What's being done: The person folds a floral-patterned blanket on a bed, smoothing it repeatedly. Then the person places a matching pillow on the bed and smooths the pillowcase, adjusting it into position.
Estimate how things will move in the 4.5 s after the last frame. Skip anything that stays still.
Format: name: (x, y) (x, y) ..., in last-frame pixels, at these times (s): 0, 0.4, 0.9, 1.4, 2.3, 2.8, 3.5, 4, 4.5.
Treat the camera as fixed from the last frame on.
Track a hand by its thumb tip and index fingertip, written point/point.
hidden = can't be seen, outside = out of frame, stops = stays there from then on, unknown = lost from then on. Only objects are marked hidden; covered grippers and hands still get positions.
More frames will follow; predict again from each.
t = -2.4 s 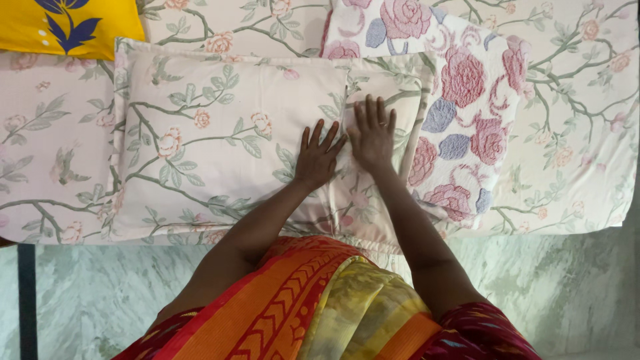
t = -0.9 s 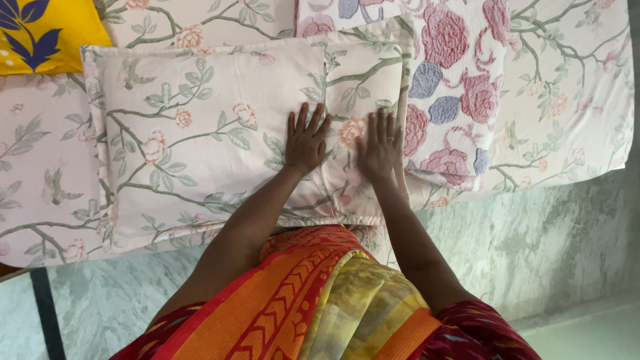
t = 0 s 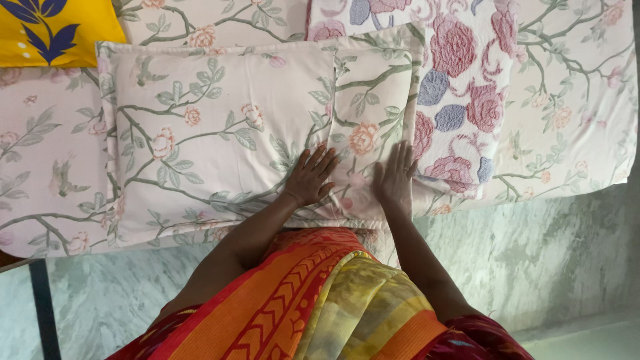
pale pink floral pillow: (260, 138) (264, 136) (268, 133) (269, 134) (270, 134) (274, 134) (273, 136) (277, 138) (281, 137)
left hand: (333, 185)/(336, 158) (334, 184)/(337, 160) (328, 196)/(336, 177) (334, 193)/(346, 168) (330, 132)/(317, 101) (252, 111)/(225, 87) (170, 92)/(131, 83) (313, 94)/(295, 65) (228, 81)/(204, 60)
right hand: (381, 162)/(399, 144) (336, 160)/(345, 133) (306, 170)/(300, 140) (325, 86)/(329, 60) (329, 117)/(334, 91) (326, 121)/(334, 93) (327, 123)/(335, 97) stops

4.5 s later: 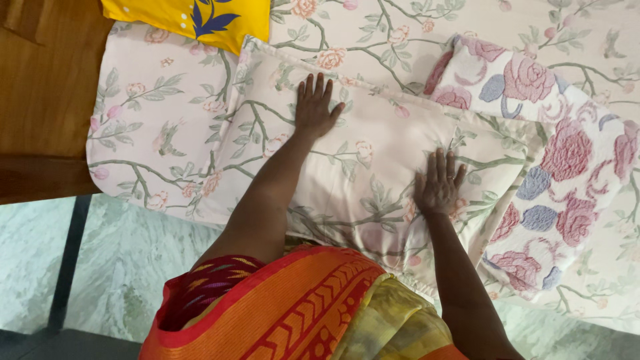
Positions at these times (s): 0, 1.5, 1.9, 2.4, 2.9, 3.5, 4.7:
left hand: (342, 105)/(329, 81) (338, 154)/(326, 128) (297, 153)/(277, 131) (344, 169)/(324, 145) (319, 188)/(307, 164) (265, 152)/(241, 140) (305, 110)/(281, 91)
right hand: (418, 174)/(434, 154) (414, 170)/(429, 150) (413, 172)/(429, 152) (416, 174)/(431, 154) (416, 173)/(431, 154) (479, 167)/(506, 160) (476, 145)/(492, 134)

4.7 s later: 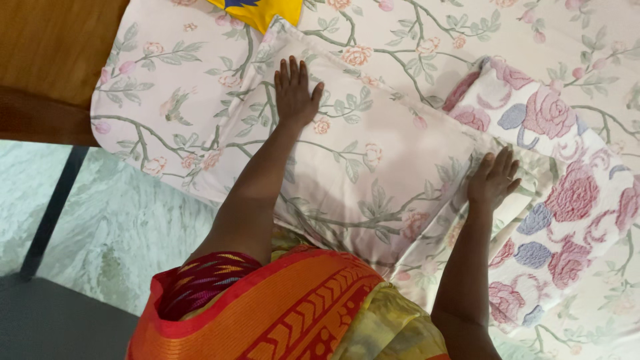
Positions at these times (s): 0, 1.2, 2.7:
pale pink floral pillow: (370, 165) (355, 159) (355, 160)
left hand: (322, 85)/(302, 62) (352, 183)/(353, 155) (354, 186)/(353, 156)
right hand: (483, 154)/(501, 147) (323, 169)/(319, 141) (337, 127)/(353, 104)

